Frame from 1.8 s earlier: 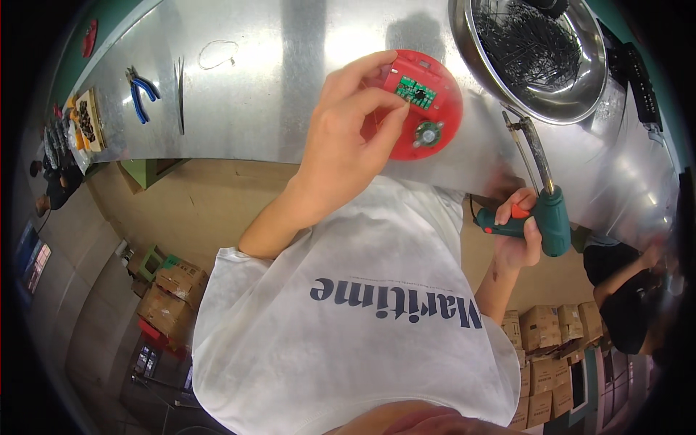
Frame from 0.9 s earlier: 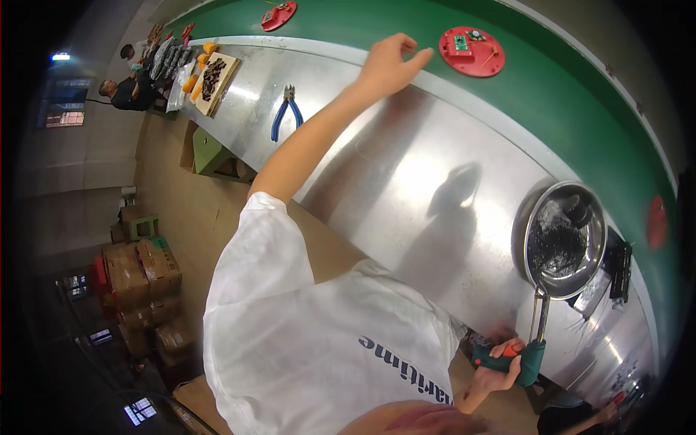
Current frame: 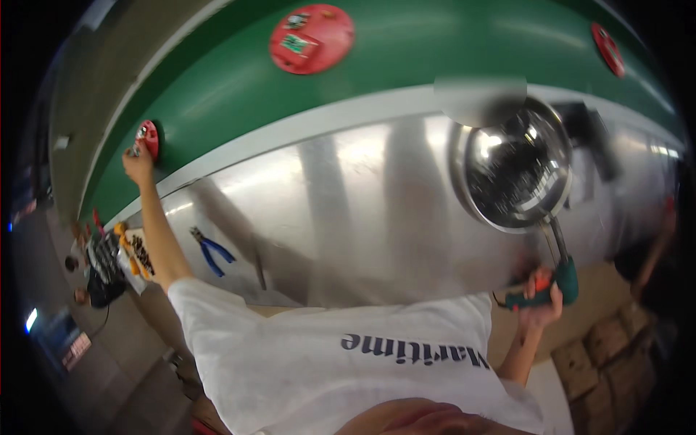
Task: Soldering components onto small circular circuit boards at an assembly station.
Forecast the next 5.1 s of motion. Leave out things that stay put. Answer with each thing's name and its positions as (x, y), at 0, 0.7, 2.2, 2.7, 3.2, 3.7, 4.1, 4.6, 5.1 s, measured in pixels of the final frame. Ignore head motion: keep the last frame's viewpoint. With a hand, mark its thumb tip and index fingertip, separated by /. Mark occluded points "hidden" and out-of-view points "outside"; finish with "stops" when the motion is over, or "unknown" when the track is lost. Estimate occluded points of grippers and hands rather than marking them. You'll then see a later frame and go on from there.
green soldering gun: (564, 278) (560, 277) (513, 282) (512, 266) (503, 259) (503, 255) (512, 257) (511, 252) (506, 251)
red disc with circuit board: (147, 141) (438, 257) stops
left hand: (141, 140)/(128, 150) (475, 220)/(486, 203) (457, 307)/(455, 303) (440, 280)/(443, 272) (446, 289)/(449, 283) (448, 290)/(451, 284) (445, 279)/(450, 274) (447, 282)/(453, 273) (451, 287)/(455, 279)
right hand: (556, 286)/(545, 275) (549, 285)/(539, 273) (467, 301)/(481, 278) (465, 284)/(480, 261) (462, 283)/(471, 261) (461, 284)/(470, 260) (468, 279)/(480, 258) (467, 273)/(480, 251) (463, 277)/(474, 256)

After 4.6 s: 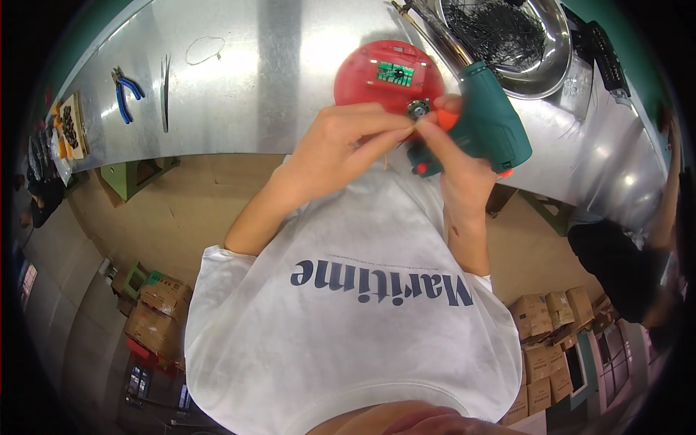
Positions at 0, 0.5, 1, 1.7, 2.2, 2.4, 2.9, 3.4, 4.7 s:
green soldering gun: (490, 111) (483, 109) (484, 102) (490, 111) (502, 114) (518, 142) (516, 182) (517, 185) (531, 189)
left hand: (396, 133)/(406, 125) (400, 143)/(407, 135) (402, 136)/(410, 128) (403, 139)/(409, 130) (392, 118)/(396, 106) (389, 98)/(390, 94) (392, 97)/(391, 97) stops
right hand: (426, 125)/(448, 100) (419, 131)/(439, 103) (433, 119)/(442, 99) (434, 124)/(445, 101) (455, 119)/(457, 100) (480, 153)/(474, 139) (484, 189)/(482, 176) (483, 189)/(482, 179) (500, 198)/(497, 173)

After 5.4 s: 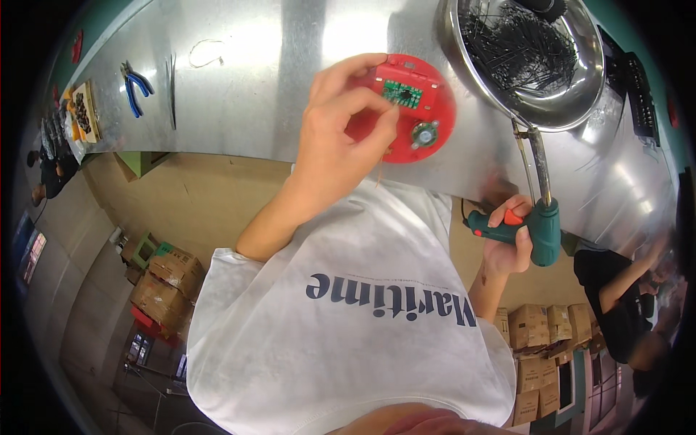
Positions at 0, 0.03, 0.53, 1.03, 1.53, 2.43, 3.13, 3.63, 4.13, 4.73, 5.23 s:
green soldering gun: (544, 226) (545, 226) (546, 225) (545, 226) (544, 227) (542, 165) (547, 166) (531, 145) (517, 195) (515, 174) (487, 141)
red disc with circuit board: hidden hidden hidden hidden hidden hidden (103, 15) hidden (357, 103) (387, 109) (387, 109)
left hand: (390, 114)/(389, 112) (389, 113)/(389, 111) (371, 110)/(397, 69) outside (507, 71)/(513, 62) (415, 170)/(417, 166) (106, 17)/(95, 35) unknown
right hand: (522, 233)/(529, 198) (522, 232)/(528, 197) (527, 230)/(520, 209) (527, 229)/(521, 208) (528, 228)/(521, 207) (474, 159)/(512, 128) (486, 164)/(513, 148) (465, 144)/(495, 127) (454, 185)/(482, 170) (449, 181)/(473, 153) (421, 154)/(440, 129)

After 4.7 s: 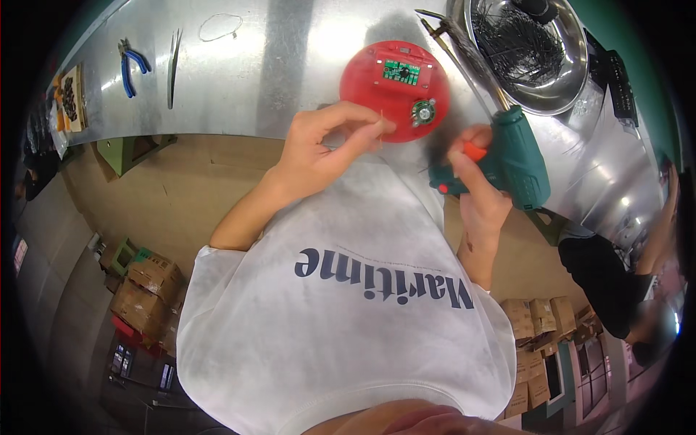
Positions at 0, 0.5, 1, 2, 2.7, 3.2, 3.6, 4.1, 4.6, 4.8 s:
green soldering gun: (519, 152) (493, 120) (492, 111) (498, 116) (513, 189) (511, 192) (520, 191) (527, 193) (534, 202) (532, 203)
red disc with circuit board: (395, 91) (395, 91) (395, 91) (395, 91) (396, 90) (395, 91) (395, 90) (395, 90) (390, 88) (380, 87)
left hand: (376, 131)/(381, 125) (398, 140)/(410, 134) (401, 137)/(410, 126) (384, 113)/(388, 107) (391, 94)/(387, 93) (390, 94)/(386, 93) (390, 92)/(388, 91) (388, 93)/(384, 93) (371, 89)/(382, 63) (359, 81)/(382, 46)
right hand: (455, 161)/(478, 133) (429, 133)/(448, 108) (426, 133)/(444, 103) (439, 126)/(451, 105) (476, 192)/(478, 177) (472, 195)/(476, 184) (484, 198)/(483, 178) (501, 203)/(496, 178) (512, 207)/(509, 184) (511, 208)/(506, 186)

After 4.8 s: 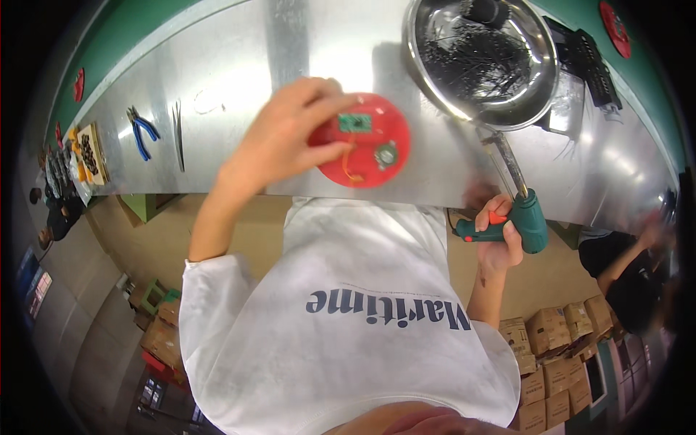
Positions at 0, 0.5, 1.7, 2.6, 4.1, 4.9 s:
green soldering gun: (527, 216) (529, 218) (505, 160) (504, 148) (499, 179) (471, 164)
red disc with circuit board: (360, 139) hidden hidden outside hidden hidden
red disc with circuit board: (78, 84) (78, 84) (78, 84) (78, 84) (357, 143) (372, 137)
left hand: (342, 135)/(356, 100) (409, 49)/(412, 30) (396, 189)/(395, 184) (138, 42)/(137, 41) (374, 166)/(373, 150) (381, 182)/(386, 171)
right hand: (507, 226)/(500, 204) (512, 226)/(503, 208) (436, 178)/(460, 141) (445, 163)/(471, 135) (440, 194)/(467, 163) (404, 177)/(426, 151)

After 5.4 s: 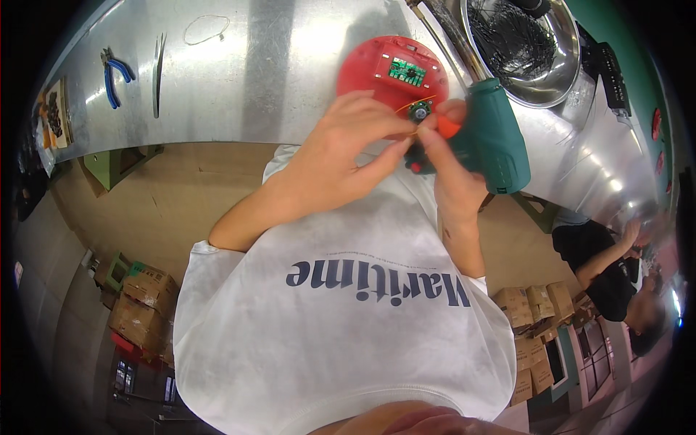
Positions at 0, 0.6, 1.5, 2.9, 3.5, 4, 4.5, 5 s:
green soldering gun: (496, 128) (494, 114) (502, 129) (500, 188) (518, 187) (526, 190) stops
left hand: (397, 145)/(407, 133) (403, 142)/(408, 134) (389, 112)/(392, 99) (384, 93)/(381, 91) (383, 92)/(378, 91) (379, 89)/(377, 89) (370, 82)/(385, 41) unknown
right hand: (422, 134)/(449, 106) (437, 130)/(448, 103) (451, 130)/(459, 110) (457, 192)/(462, 177) (491, 195)/(487, 171) (506, 198)/(497, 175) (509, 200)/(501, 179) (513, 198)/(502, 177)

